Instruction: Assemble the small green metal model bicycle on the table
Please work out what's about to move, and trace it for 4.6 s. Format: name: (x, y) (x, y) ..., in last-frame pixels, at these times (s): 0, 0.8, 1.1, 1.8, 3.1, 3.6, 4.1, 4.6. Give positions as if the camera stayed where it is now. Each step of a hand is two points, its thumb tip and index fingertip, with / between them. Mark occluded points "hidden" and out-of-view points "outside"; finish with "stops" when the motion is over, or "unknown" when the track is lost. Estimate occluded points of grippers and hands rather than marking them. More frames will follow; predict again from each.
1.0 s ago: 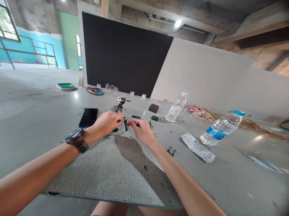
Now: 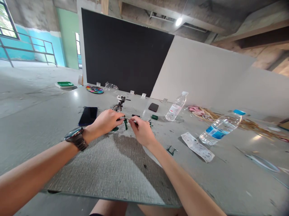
small screwdriver: (134, 122) (137, 117) (134, 119) (133, 121) (141, 115) (145, 114) (141, 117) (142, 117)
left hand: (124, 119)/(124, 120) (124, 119)/(128, 112) (124, 118)/(127, 113) (124, 118)/(124, 120) (125, 115)/(125, 118) (126, 116)/(129, 114) (129, 117)/(131, 117) (127, 118)/(130, 112)
right hand: (130, 121)/(130, 126) (131, 121)/(134, 123) (128, 124)/(133, 123) (127, 123)/(133, 126) (129, 120)/(140, 121) (134, 116)/(144, 120) (131, 118)/(141, 123) (131, 120)/(142, 122)

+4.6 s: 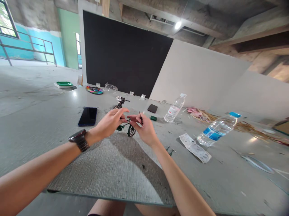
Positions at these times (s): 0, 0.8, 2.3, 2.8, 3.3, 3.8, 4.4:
small screwdriver: (141, 118) (143, 116) (142, 116) (142, 117) (145, 115) (144, 116) (135, 119)
left hand: (126, 119)/(129, 112) (132, 125)/(127, 128) (131, 127)/(125, 128) (128, 124)/(126, 123) (127, 122)/(130, 112) (127, 118)/(124, 119) (125, 120)/(129, 116)
right hand: (131, 120)/(141, 123) (132, 117)/(141, 122) (130, 121)/(140, 122) (131, 122)/(140, 122) (133, 121)/(144, 120) (131, 121)/(140, 121) (126, 127)/(128, 119)

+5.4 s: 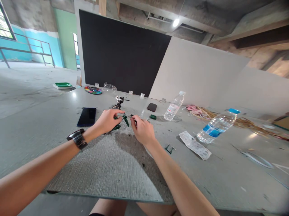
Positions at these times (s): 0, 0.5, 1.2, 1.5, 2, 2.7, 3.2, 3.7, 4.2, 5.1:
green model bicycle: (121, 122) (121, 123) (121, 122) (121, 122) (121, 122) (121, 122) (121, 121) (125, 116) (128, 116) (128, 117)
small screwdriver: (134, 122) (133, 121) (132, 122) (130, 120) (129, 119) (129, 119) (132, 120) (144, 115) (148, 113) (148, 113)
left hand: (122, 117)/(124, 112) (122, 118)/(125, 113) (122, 118)/(125, 113) (121, 117)/(124, 112) (121, 116)/(124, 112) (121, 117)/(124, 111) (121, 116)/(123, 110) (123, 114)/(128, 107) stops
right hand: (132, 120)/(131, 122) (130, 120)/(131, 122) (130, 120)/(131, 122) (129, 121)/(131, 121) (128, 119)/(131, 121) (128, 118)/(128, 119) (130, 116)/(128, 121) (137, 113)/(143, 118) (135, 117)/(146, 118) (135, 117)/(145, 118)

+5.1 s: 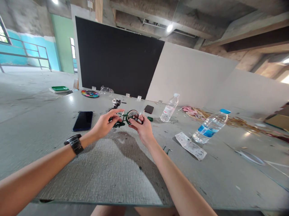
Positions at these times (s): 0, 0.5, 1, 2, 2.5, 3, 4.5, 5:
green model bicycle: (124, 119) (121, 121) (113, 123) (117, 124) (118, 123) (118, 123) (114, 132) (116, 128)
small screwdriver: (143, 116) (144, 117) (132, 118) (123, 122) (123, 122) (124, 123) (123, 121) (128, 120)
left hand: (119, 118)/(124, 110) (119, 116)/(122, 109) (114, 116)/(117, 114) (114, 120)/(119, 115) (115, 120)/(120, 116) (116, 119)/(119, 114) (116, 120)/(116, 123) (118, 118)/(119, 114)
right hand: (131, 119)/(141, 121) (133, 116)/(141, 120) (122, 123)/(130, 124) (122, 124)/(123, 125) (122, 125)/(123, 125) (122, 121)/(121, 124) (120, 119)/(120, 121) (122, 122)/(124, 119)

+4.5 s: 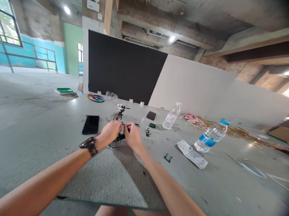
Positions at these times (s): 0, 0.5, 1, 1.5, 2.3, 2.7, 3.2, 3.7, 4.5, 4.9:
green model bicycle: (119, 137) (121, 134) (123, 138) (123, 141) stops
small screwdriver: (128, 127) (132, 126) (130, 128) (130, 131) (134, 132) (135, 132) (134, 131) (135, 131) (133, 130) (131, 128)
left hand: (121, 126)/(120, 129) (124, 124)/(124, 120) (125, 124)/(127, 123) (125, 126)/(126, 126) stops
right hand: (125, 125)/(125, 127) (127, 128)/(128, 125) (125, 129)/(123, 129) (125, 132)/(127, 129) (131, 131)/(132, 132) (131, 131)/(132, 132) (131, 131)/(131, 132) (130, 129)/(132, 132) (130, 130)/(131, 134) (129, 128)/(132, 132)

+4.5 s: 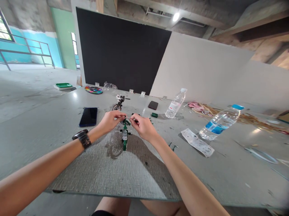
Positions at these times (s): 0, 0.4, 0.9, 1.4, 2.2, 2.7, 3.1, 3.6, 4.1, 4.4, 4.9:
green model bicycle: (125, 133) (125, 133) (126, 132) (127, 130) (131, 125) (136, 124) (135, 124) (132, 127) stops
small screwdriver: (134, 121) (132, 118) (129, 119) (135, 120) (148, 115) (154, 114) (153, 115) (149, 117) stops
left hand: (126, 117)/(127, 117) (125, 117)/(127, 117) (126, 117)/(127, 117) (125, 115)/(126, 115) (126, 113)/(127, 117) (129, 123)/(130, 118) (129, 124)/(130, 113) (129, 116)/(129, 118) stops
right hand: (131, 120)/(132, 124) (129, 118)/(132, 123) (130, 119)/(130, 122) (126, 130)/(137, 127) (140, 120)/(148, 121) (144, 119)/(153, 119) (143, 119)/(152, 120) (140, 121)/(149, 121) (138, 122)/(147, 122) (139, 122)/(147, 122) (140, 121)/(149, 121)

